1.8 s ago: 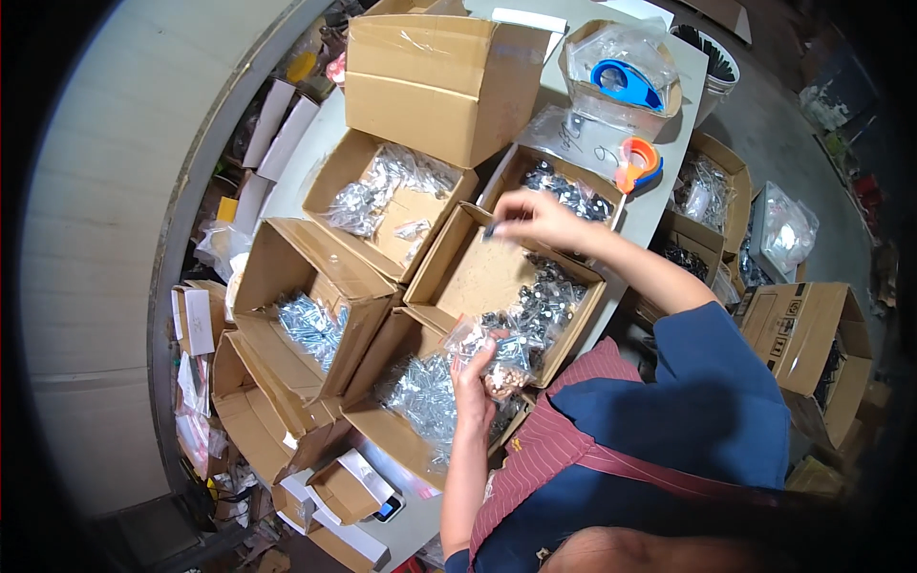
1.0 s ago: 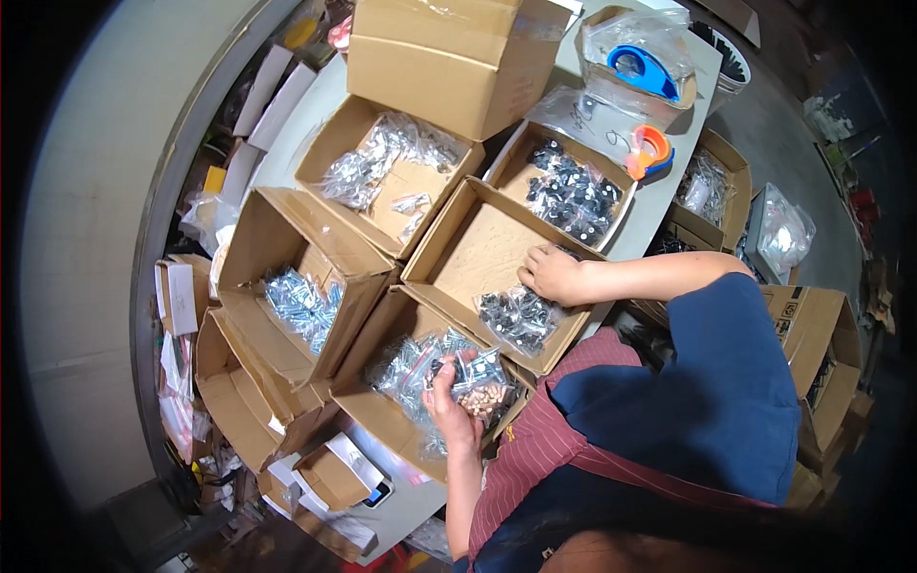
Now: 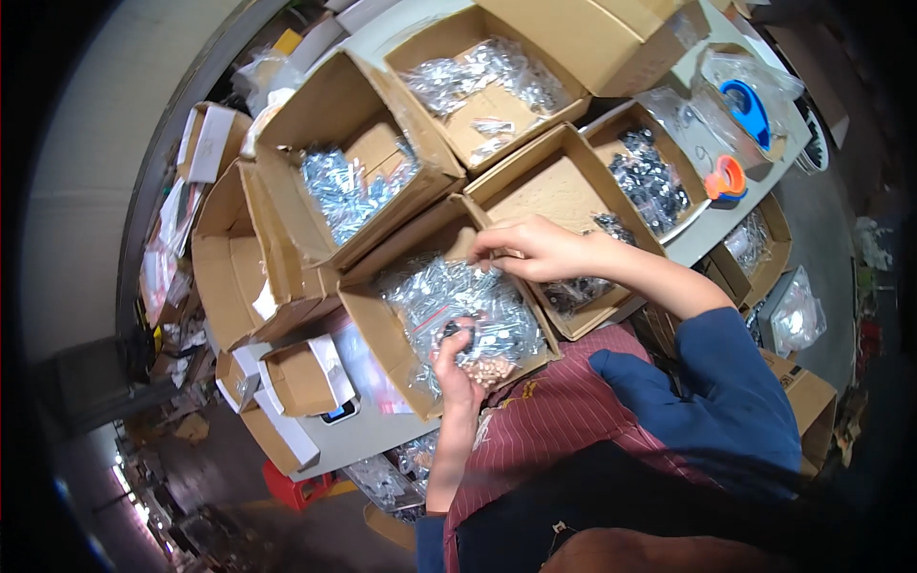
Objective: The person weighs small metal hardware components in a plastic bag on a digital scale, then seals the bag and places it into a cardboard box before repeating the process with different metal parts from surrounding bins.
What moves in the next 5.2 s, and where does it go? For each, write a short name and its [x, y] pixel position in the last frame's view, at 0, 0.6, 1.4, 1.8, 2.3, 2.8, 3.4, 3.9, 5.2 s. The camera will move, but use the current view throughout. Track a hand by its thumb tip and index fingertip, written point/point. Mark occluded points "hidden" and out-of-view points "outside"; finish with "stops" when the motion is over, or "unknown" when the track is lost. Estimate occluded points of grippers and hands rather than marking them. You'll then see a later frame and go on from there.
packet of wooden dowels: [489, 370] [466, 407] [468, 444] [391, 457] [317, 414] [324, 392] [301, 390] stops
packet of blue screws: [489, 345] [458, 385] [461, 424] [378, 441] [308, 399] [316, 373] [298, 374] stops
small packet of black fittings: [453, 332] [421, 394] [412, 441] [340, 458] [275, 409] [293, 374] [290, 366] [290, 366] hidden
small packet of dark metal parts: [487, 262] [466, 260] [421, 429] hidden hidden hidden hidden hidden hidden
packet of silver screws: hidden [475, 278] [418, 422] [357, 441] [287, 393] [318, 353] stops
clear zip bag: hidden [368, 366] [368, 366] [368, 366] [395, 343] [375, 366] [359, 384] [358, 408] [389, 419]
left hand: [461, 337]/[468, 325] [425, 393]/[427, 379] [427, 429]/[420, 399] [345, 454]/[344, 434] [284, 407]/[278, 394] [304, 374]/[299, 358] [342, 418]/[337, 400] [354, 419]/[367, 408] [378, 416]/[391, 423]
right hand: [497, 270]/[474, 263] [484, 273]/[467, 262] [442, 422]/[431, 422] [386, 364]/[375, 358] [408, 350]/[402, 335] [378, 346]/[372, 339] [382, 393]/[379, 382] [369, 411]/[371, 394] [390, 431]/[400, 428]

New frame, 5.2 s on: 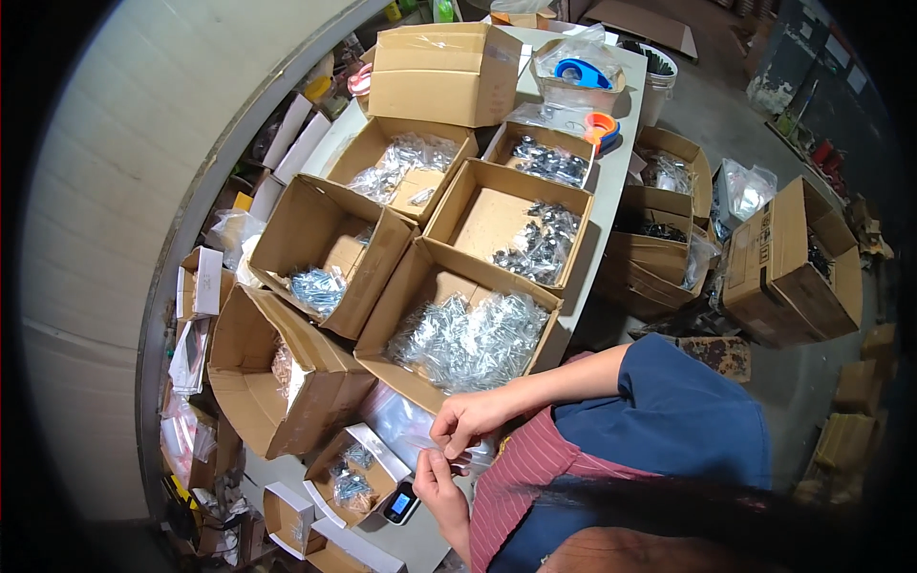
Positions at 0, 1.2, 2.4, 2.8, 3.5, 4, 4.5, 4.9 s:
clear zip bag: [447, 453] [487, 455] [465, 566] [483, 552] [484, 560] [476, 552] [460, 570] [438, 564]
left hand: [434, 451]/[451, 457] [493, 464]/[468, 464] outside [496, 562]/[486, 566] [483, 570]/[473, 570] [475, 560]/[461, 559] outside outside
right hand: [452, 459]/[461, 454] [484, 435]/[460, 445] [364, 427]/[367, 421] [369, 439]/[365, 427] [360, 435]/[352, 438] [370, 505]/[355, 503] [319, 462]/[309, 465] [343, 440]/[338, 443]

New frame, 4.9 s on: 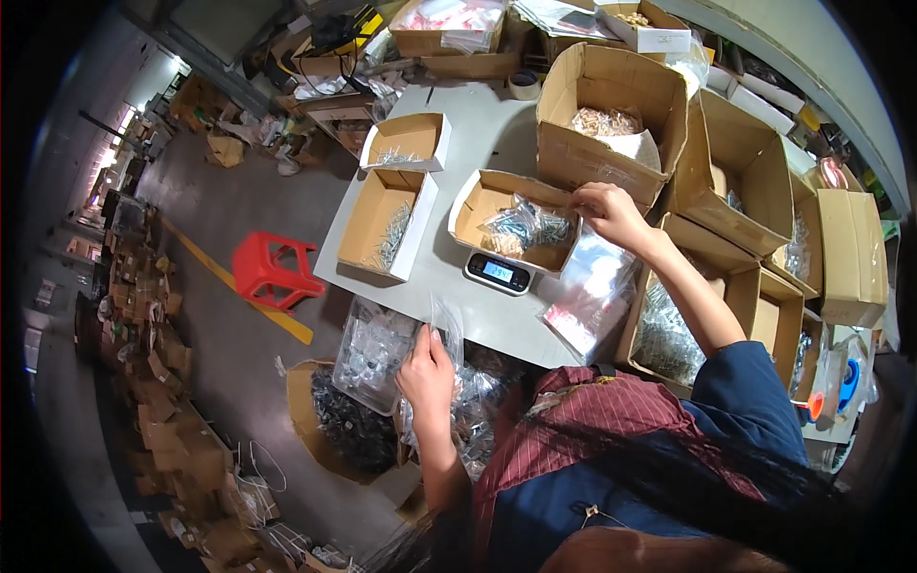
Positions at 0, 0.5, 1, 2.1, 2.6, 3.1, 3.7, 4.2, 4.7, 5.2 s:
packet of wooden dowels: [502, 242] [502, 242] [502, 242] [502, 242] [502, 242] [501, 238] [522, 319] [513, 324] [513, 323] [503, 324]
packet of silver screws: [552, 229] [548, 232] [533, 215] [516, 302] [525, 313] [509, 314] hidden hidden hidden hidden
clear zip bag: [447, 332] [428, 353] [446, 345] [515, 309] [524, 316] [508, 311] [519, 318] [514, 319] [515, 317] [503, 320]
left hand: [434, 336]/[427, 327] [417, 358]/[410, 350] [436, 337]/[432, 330] [495, 310]/[491, 297] [508, 309]/[504, 292] [492, 302]/[491, 290] [501, 304]/[500, 293] [486, 316]/[484, 301] [490, 301]/[491, 289] [475, 317]/[474, 305]
right hand: [584, 211]/[577, 205] [560, 224]/[551, 220] [545, 234]/[546, 227] [540, 303]/[528, 295] [527, 311]/[524, 304] [520, 235]/[514, 229] [524, 315]/[534, 305] [533, 208]/[540, 207] [512, 296]/[520, 298] [515, 238]/[518, 214]

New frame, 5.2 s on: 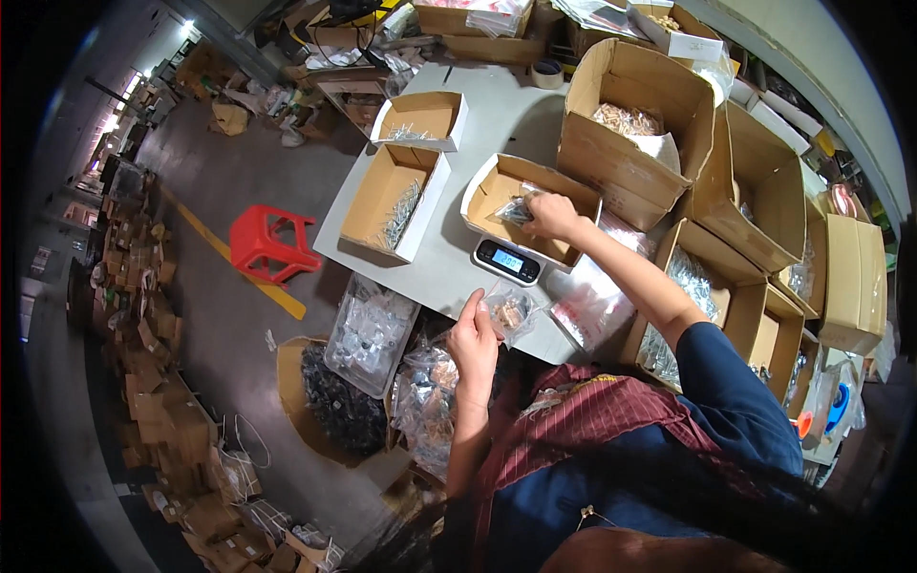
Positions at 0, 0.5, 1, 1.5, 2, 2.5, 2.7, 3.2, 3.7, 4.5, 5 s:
packet of blue screws: [517, 209] [558, 203] [507, 305] [504, 314] [507, 313] [504, 310] hidden hidden hidden hidden hidden
small packet of black fittings: hidden [527, 203] [527, 203] [527, 203] [526, 195] [510, 263] [507, 310] hidden hidden hidden hidden
clear zip bag: [510, 311] [514, 309] [503, 312] [505, 312] [506, 310] [503, 311] [502, 312] [509, 308] [503, 313] [514, 323] [518, 328]
left hand: [482, 305]/[481, 293] [487, 298]/[482, 285] [478, 303]/[482, 292] [474, 308]/[482, 298] [483, 305]/[488, 293] [480, 305]/[484, 295] [481, 303]/[486, 294] [494, 316]/[497, 301] [480, 302]/[475, 293] [495, 318]/[486, 305] [495, 318]/[493, 314]
right hand: [525, 227]/[531, 203] [569, 198]/[547, 196] [521, 312]/[492, 298] [545, 233]/[546, 219] [534, 196]/[534, 181] [512, 260]/[513, 242] [514, 317]/[512, 303] [520, 341]/[514, 330] [540, 337]/[534, 327] [533, 320]/[535, 312] [531, 326]/[534, 319]

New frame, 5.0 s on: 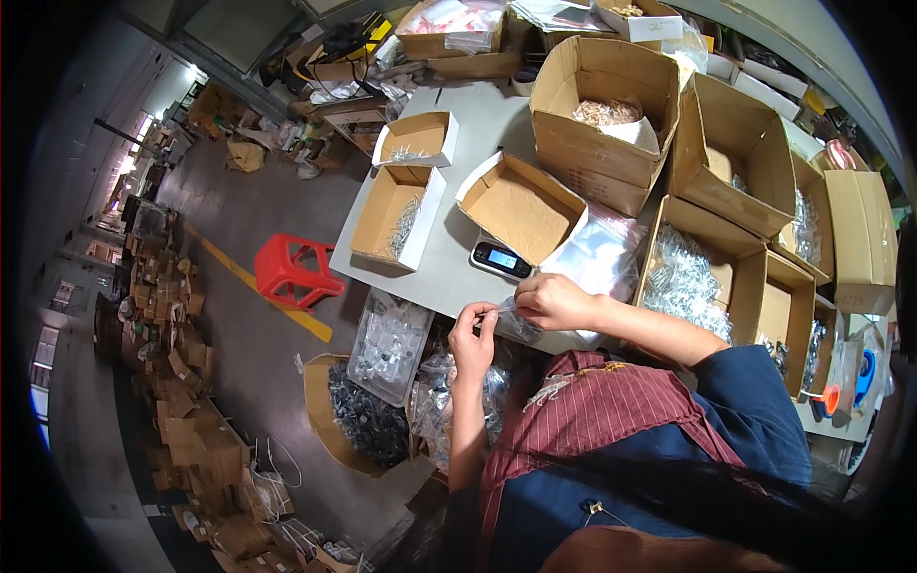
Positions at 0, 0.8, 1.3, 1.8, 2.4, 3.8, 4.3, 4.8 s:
clear zip bag: [516, 321] [508, 327] [512, 322] [527, 345] [449, 301] [513, 207] [521, 214] [519, 216]
left hand: [492, 312]/[490, 308] [483, 313]/[479, 313] [476, 314]/[473, 313] [472, 335]/[487, 311] [421, 305]/[450, 291] [469, 201]/[483, 181] [496, 227]/[501, 180] [492, 224]/[499, 178]
right hand: [524, 316]/[527, 309] [528, 325]/[528, 308] [547, 334]/[548, 318] [520, 319]/[522, 327] [550, 268]/[543, 248] [684, 262]/[682, 254] [677, 269]/[675, 256] [687, 269]/[686, 255]

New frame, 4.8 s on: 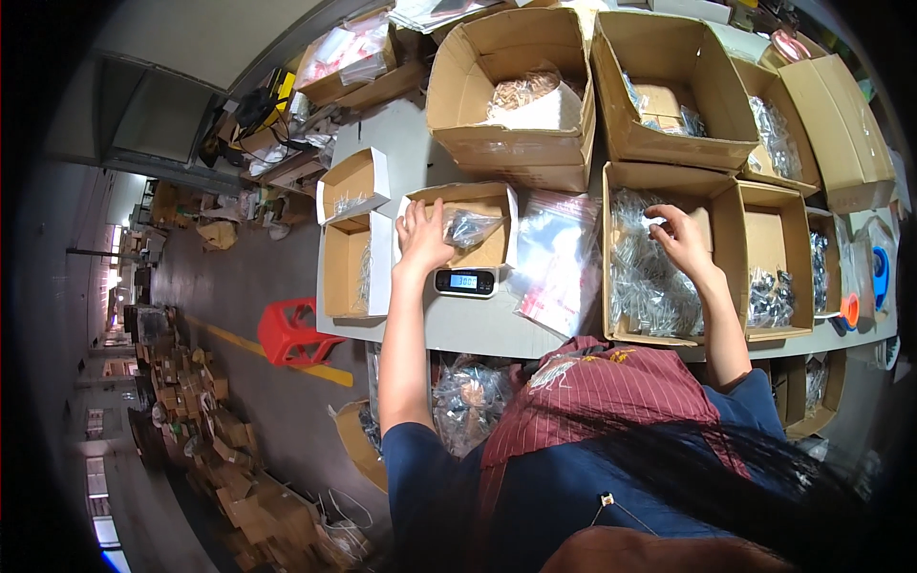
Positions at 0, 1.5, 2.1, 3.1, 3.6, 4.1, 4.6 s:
clear zip bag: [468, 229] [480, 390] hidden hidden hidden hidden hidden
packet of wooden dowels: hidden hidden hidden [546, 87] [686, 154] [746, 278] [749, 264]
packet of blue screws: hidden hidden hidden [670, 104] [714, 174] [736, 277] [743, 256]
left hand: [444, 248]/[436, 199] [504, 424]/[485, 410] [404, 181]/[411, 164] [520, 86]/[526, 75] [678, 180]/[691, 171] [749, 271]/[750, 263] [736, 257]/[750, 230]
right hand: [655, 229]/[651, 214] [679, 219]/[667, 203] [706, 138]/[690, 114] [682, 98]/[681, 95] [738, 149]/[725, 140] [740, 141]/[740, 144] [751, 134]/[749, 138]

